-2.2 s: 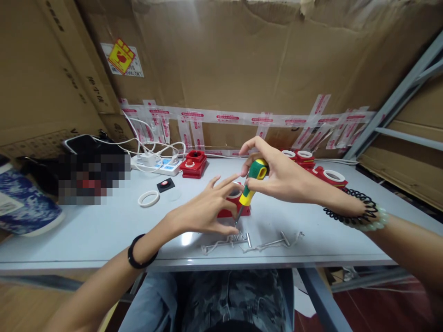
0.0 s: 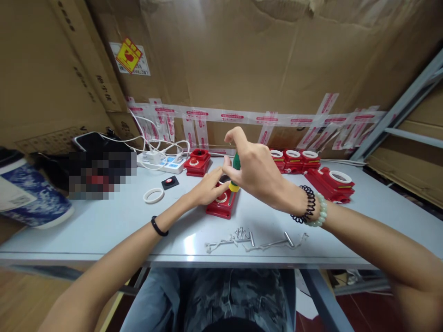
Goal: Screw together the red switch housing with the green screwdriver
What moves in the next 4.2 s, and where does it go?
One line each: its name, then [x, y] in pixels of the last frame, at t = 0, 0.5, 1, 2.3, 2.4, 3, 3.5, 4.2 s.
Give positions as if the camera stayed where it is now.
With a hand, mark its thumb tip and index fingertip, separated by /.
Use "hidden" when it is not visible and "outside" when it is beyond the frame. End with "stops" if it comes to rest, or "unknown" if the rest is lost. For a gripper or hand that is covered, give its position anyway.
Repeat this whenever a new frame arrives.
right hand: [230, 159]/[223, 144] [230, 170]/[220, 157] [234, 179]/[222, 166] [235, 172]/[228, 155] [234, 170]/[228, 154] [235, 173]/[223, 151] [233, 172]/[229, 153] [237, 173]/[228, 155]

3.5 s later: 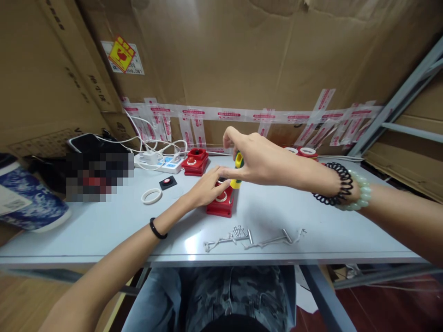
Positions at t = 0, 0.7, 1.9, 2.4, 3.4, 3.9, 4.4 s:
green and yellow screwdriver: [236, 181] [237, 180] [252, 222] [272, 248] [250, 176] [249, 184] [244, 180]
red switch housing cover: [221, 196] [221, 196] [222, 196] [224, 193] [230, 193] stops
red switch housing base: [221, 207] [220, 207] [220, 208] [222, 207] [229, 205] stops
left hand: [229, 181]/[232, 174] [229, 181]/[232, 177] [229, 182]/[232, 174] [232, 180]/[233, 174] [234, 187]/[221, 178] stops
right hand: [230, 170]/[225, 151] [234, 172]/[225, 154] [234, 201]/[233, 200] [239, 234]/[250, 227] [245, 152]/[249, 160] [241, 158]/[253, 161] [231, 187]/[226, 162]

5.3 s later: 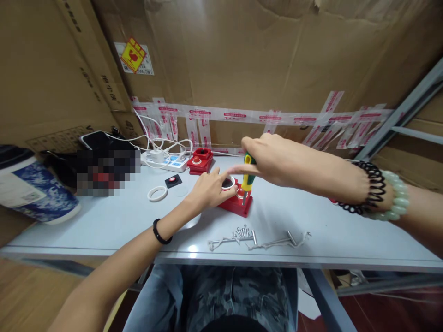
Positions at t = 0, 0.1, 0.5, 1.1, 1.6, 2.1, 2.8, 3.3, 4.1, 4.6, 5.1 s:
green and yellow screwdriver: [247, 180] [249, 179] [249, 179] [249, 177] [251, 180] [250, 179] [275, 194] [277, 223] [279, 230] [283, 233] [283, 224]
right hand: [238, 168]/[248, 161] [240, 163]/[250, 160] [244, 171]/[241, 164] [245, 170]/[243, 162] [247, 178]/[242, 167] [246, 171]/[245, 165] [250, 158]/[248, 165] [246, 199]/[249, 202] [248, 206]/[248, 205] [244, 213]/[247, 203] [244, 206]/[247, 186]

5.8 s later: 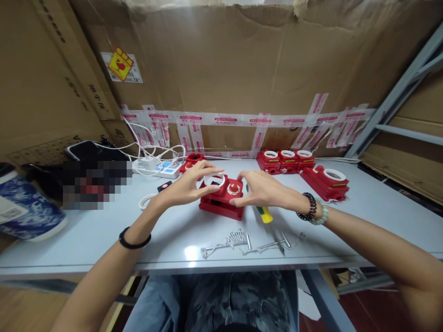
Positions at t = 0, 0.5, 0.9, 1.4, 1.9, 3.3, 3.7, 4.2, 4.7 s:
green and yellow screwdriver: [267, 218] [287, 202] [321, 219] [281, 214] hidden [273, 196] stops
red switch housing cover: [224, 190] [241, 184] [265, 181] [253, 160] [240, 169] [246, 169] [247, 168] [243, 170] [247, 168]
white plastic ring: [214, 181] [229, 175] [255, 171] [239, 156] [231, 173] [232, 174] [235, 170] [227, 175] [232, 171]
left hand: [219, 187]/[226, 172] [232, 182]/[239, 160] [255, 187]/[264, 162] [242, 171]/[239, 143] [218, 151]/[239, 167] [225, 164]/[229, 161] [238, 188]/[230, 167] [222, 164]/[235, 176] [239, 184]/[229, 164]
right hand: [231, 202]/[240, 187] [249, 169]/[258, 179] [273, 164]/[284, 184] [255, 176]/[260, 179] [257, 182]/[257, 189] [256, 185]/[265, 192] [257, 184]/[265, 192] [253, 187]/[263, 192] [259, 182]/[266, 190]

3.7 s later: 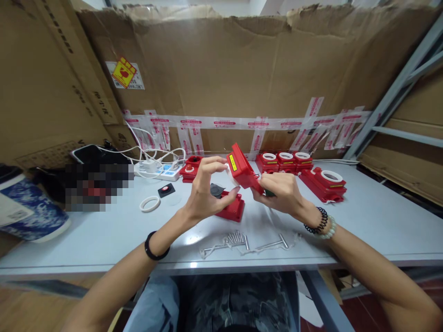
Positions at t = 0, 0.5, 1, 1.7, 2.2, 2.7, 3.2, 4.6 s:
green and yellow screwdriver: [270, 196] [268, 196] [270, 194] [271, 192] [272, 191] [273, 191] [273, 190] [275, 212]
red switch housing cover: [244, 170] [240, 172] [244, 169] [247, 165] [247, 165] [247, 165] [247, 164] [224, 196]
white plastic ring: [229, 171] [223, 176] [227, 171] [157, 197] [144, 207] stops
black square plate: [217, 190] [217, 190] [217, 190] [217, 190] [217, 190] [210, 186] [164, 189] [164, 189]
left hand: [236, 189]/[227, 169] [220, 166]/[233, 177] [236, 184]/[227, 166] [163, 203]/[162, 192] [208, 197]/[213, 179] [214, 189]/[221, 178] [176, 191]/[179, 180] [216, 184]/[218, 181]
right hand: [254, 185]/[262, 193] [251, 188]/[260, 193] [256, 183]/[263, 191] [259, 180]/[267, 189] [258, 181]/[266, 189] [259, 181]/[266, 188] [259, 181]/[266, 188] [231, 220]/[238, 191]

